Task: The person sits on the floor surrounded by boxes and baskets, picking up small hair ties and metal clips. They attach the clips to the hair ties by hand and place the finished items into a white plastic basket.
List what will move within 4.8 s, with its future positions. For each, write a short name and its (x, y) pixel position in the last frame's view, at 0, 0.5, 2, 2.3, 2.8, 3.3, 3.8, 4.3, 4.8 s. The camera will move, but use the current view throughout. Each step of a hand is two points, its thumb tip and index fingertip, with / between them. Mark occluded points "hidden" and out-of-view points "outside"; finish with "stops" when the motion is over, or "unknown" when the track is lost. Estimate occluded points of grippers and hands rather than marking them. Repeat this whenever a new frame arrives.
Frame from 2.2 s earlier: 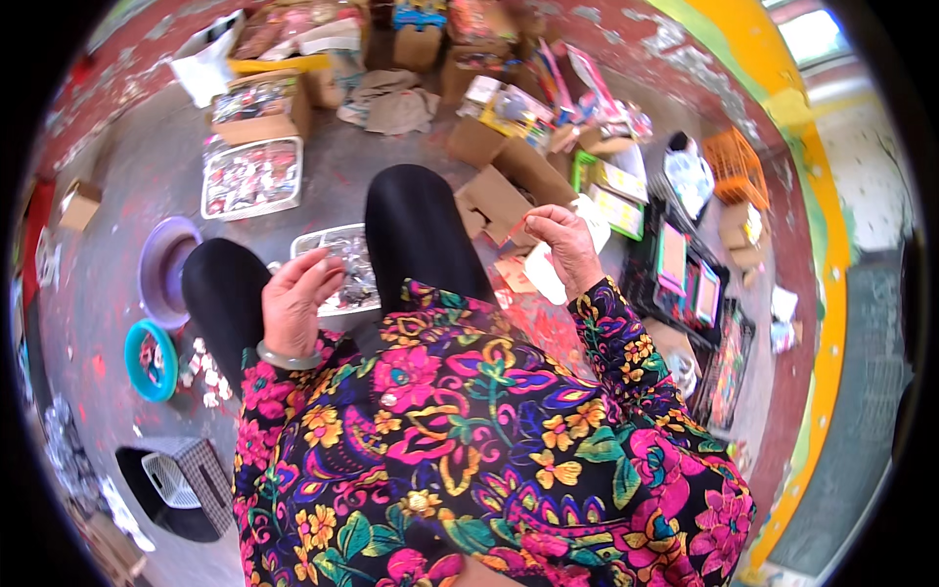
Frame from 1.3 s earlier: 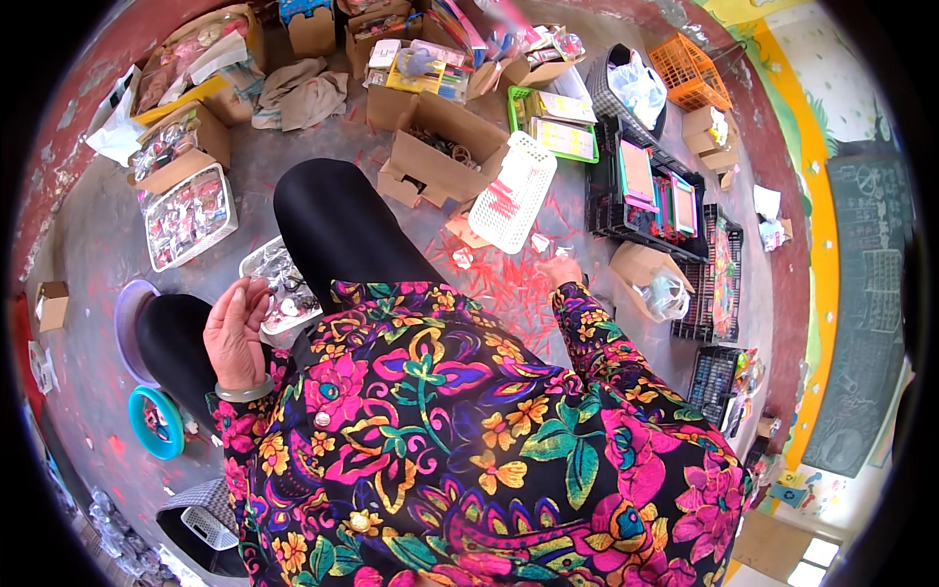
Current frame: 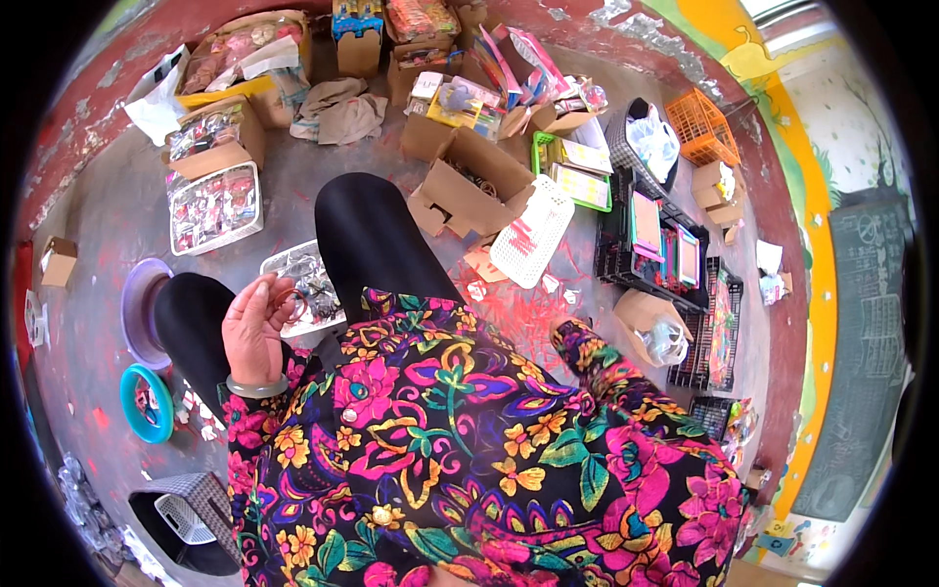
red-brown hair tie in a clear packet: hidden (483, 275) (312, 311) (316, 314) (309, 312) (305, 308) (304, 308) (299, 294) (282, 294)
left hand: (257, 288)/(270, 275) (260, 293)/(273, 281) (276, 294)/(290, 278) (275, 300)/(291, 279) (278, 292)/(287, 282) (284, 294)/(294, 282) (280, 298)/(291, 282) (296, 291)/(293, 269) (266, 286)/(270, 274)
right hand: (527, 300)/(528, 300) (497, 217)/(501, 246) (318, 269)/(304, 265) (323, 272)/(309, 272) (320, 264)/(301, 259) (310, 281)/(306, 279) (319, 277)/(314, 279) (312, 276)/(308, 272) (293, 265)/(288, 259)

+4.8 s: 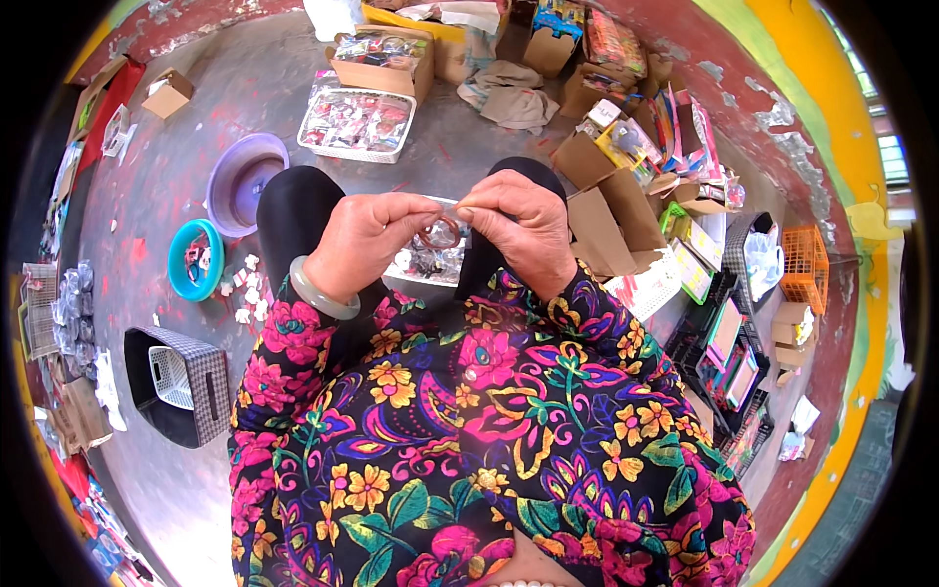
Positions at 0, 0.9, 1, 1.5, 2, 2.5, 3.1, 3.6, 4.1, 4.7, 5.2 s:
small clear bag with red strip: hidden hidden hidden hidden hidden hidden hidden hidden (631, 287) (646, 241) (484, 227)
left hand: (425, 219)/(432, 210) (434, 234)/(436, 229) (437, 233)/(439, 228) (418, 261)/(416, 262) (429, 147)/(436, 149) (403, 182)/(414, 187) (411, 191)/(419, 198) (410, 193)/(419, 199) (412, 194)/(420, 202) (463, 219)/(473, 202) (457, 234)/(466, 231)
right hand: (468, 215)/(466, 208) (546, 188)/(539, 173) (547, 188)/(540, 172) (545, 188)/(540, 175) (718, 263)/(709, 257) (630, 293)/(640, 288) (627, 286)/(626, 287) (634, 283)/(634, 280) (642, 284)/(642, 281) (657, 236)/(644, 229) (506, 224)/(492, 222)

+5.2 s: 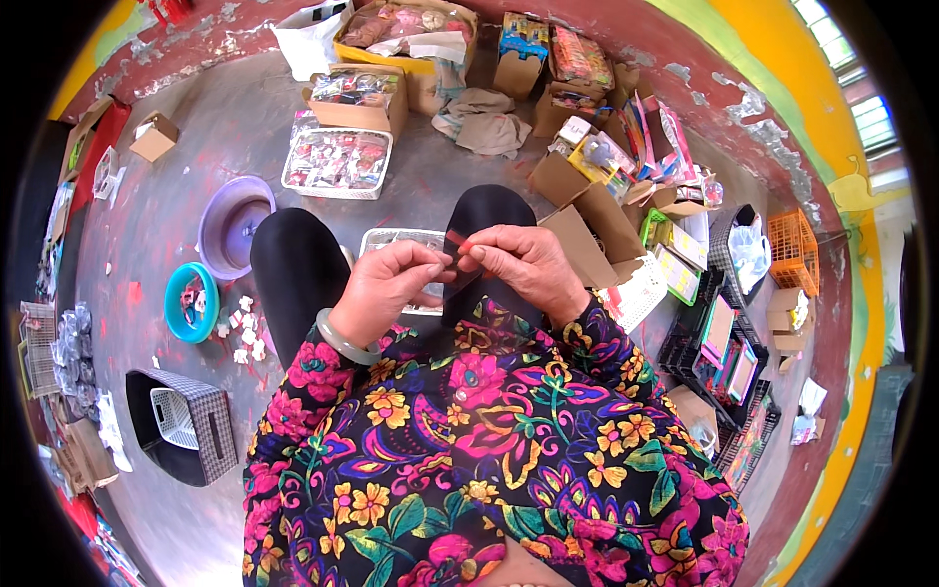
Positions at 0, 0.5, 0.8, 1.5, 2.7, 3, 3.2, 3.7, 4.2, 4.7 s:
small clear bag with red strip: (459, 257) (459, 268) (459, 267) (459, 277) (452, 274) (455, 272) (455, 273) (445, 275) (441, 267) (420, 266)
left hand: (435, 266)/(443, 262) (435, 268)/(450, 262) (442, 276)/(457, 267) (438, 276)/(456, 263) (444, 287)/(462, 266) unknown
right hand: (479, 252)/(466, 251) (478, 258)/(468, 254) (476, 267)/(474, 264) (471, 271)/(478, 274) (460, 269)/(463, 262) (471, 269)/(461, 261) (471, 272)/(458, 262) (463, 280)/(467, 272) (459, 270)/(466, 263) (443, 281)/(436, 264)

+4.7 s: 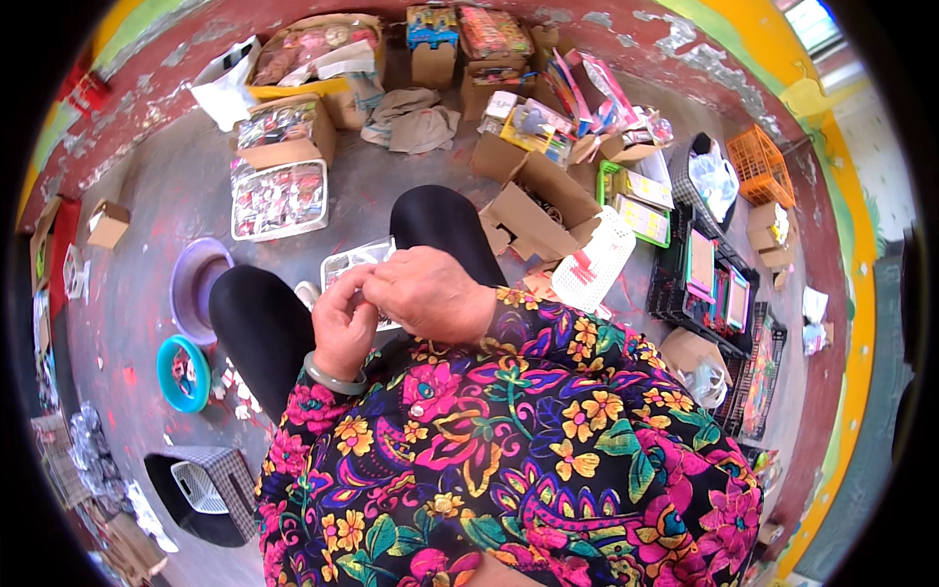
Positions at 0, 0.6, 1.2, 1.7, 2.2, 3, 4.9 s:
small clear bag with red strip: (361, 293) (337, 302) (350, 295) (346, 290) (343, 294) (344, 290) (343, 284)
black hair tie with white beads: hidden hidden hidden hidden (533, 198) (566, 190) (568, 184)
left hand: (369, 302)/(379, 279) (348, 302)/(357, 287) (348, 297)/(360, 284) (348, 300)/(360, 286) (343, 300)/(356, 286) stops
right hand: (385, 303)/(372, 289) (513, 190)/(510, 184) (521, 216)/(514, 209) (523, 208)/(513, 204) (542, 207)/(533, 201) (581, 180)/(579, 183) (568, 185)/(570, 180)

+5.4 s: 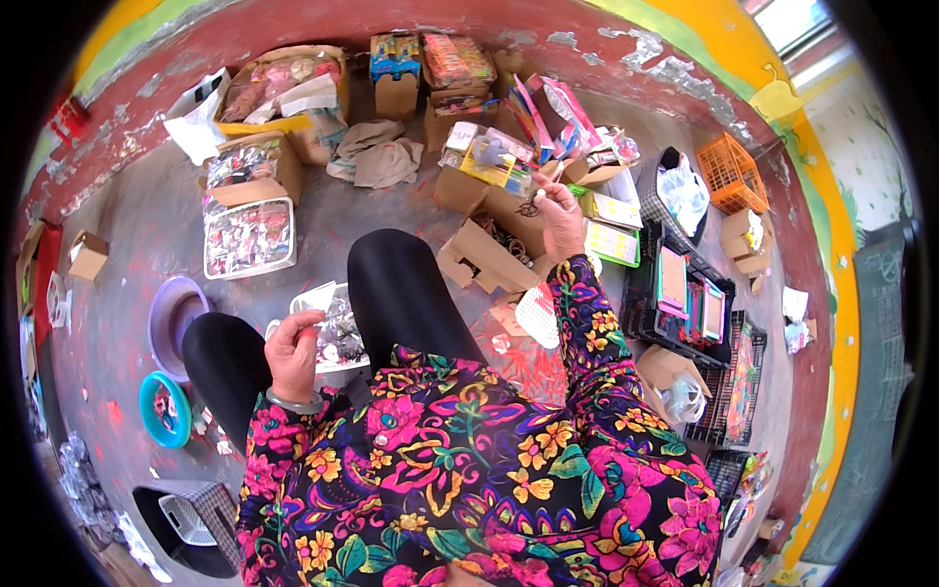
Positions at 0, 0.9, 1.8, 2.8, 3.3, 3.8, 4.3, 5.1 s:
small clear bag with red strip: (311, 305) (330, 323) (333, 322) (327, 312) (321, 306) (290, 295) (315, 304) (295, 299)
black hair tie with white beads: (534, 200) (321, 314) (338, 326) (332, 326) (325, 313) (302, 290) (323, 313) (311, 320)
left hand: (309, 331)/(318, 317) (321, 319)/(325, 304) (333, 331)/(340, 313) (322, 324)/(333, 305) (311, 316)/(325, 299) (279, 311)/(294, 292) (303, 315)/(318, 298) (283, 312)/(297, 295)
right hand: (539, 199)/(543, 189) (317, 316)/(310, 310) (339, 319)/(330, 317) (330, 314)/(301, 302) (328, 302)/(292, 290) (337, 248)/(329, 252) (336, 317)/(321, 295) (339, 277)/(330, 242)

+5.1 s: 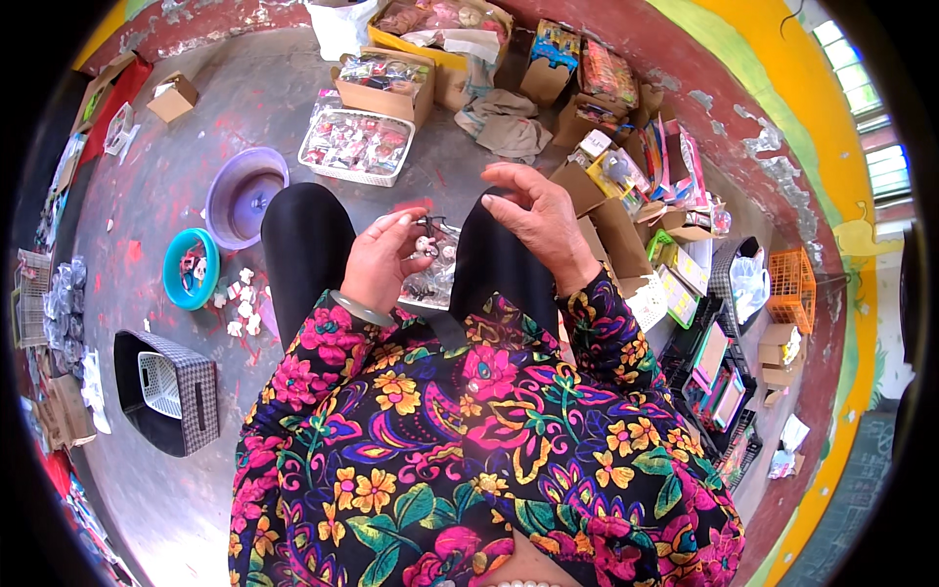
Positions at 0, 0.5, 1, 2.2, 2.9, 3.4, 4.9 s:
small clear bag with red strip: (415, 213) (431, 226) (435, 234) (471, 265) (470, 257) (414, 198) (414, 198)
black hair tie with white beads: (428, 238) (448, 239) (443, 248) (446, 256) (460, 276) (442, 237) (445, 240)
left hand: (405, 218)/(423, 210) (423, 228)/(437, 221) (430, 234)/(446, 230) (427, 244)/(446, 229) (463, 300)/(470, 236) (442, 252)/(450, 240) (438, 251)/(442, 248)
right hand: (487, 210)/(487, 176) (475, 230)/(473, 227) (463, 234)/(461, 230) (480, 247)/(491, 246) (479, 218)/(484, 236) (467, 236)/(467, 237) (461, 253)/(459, 253)

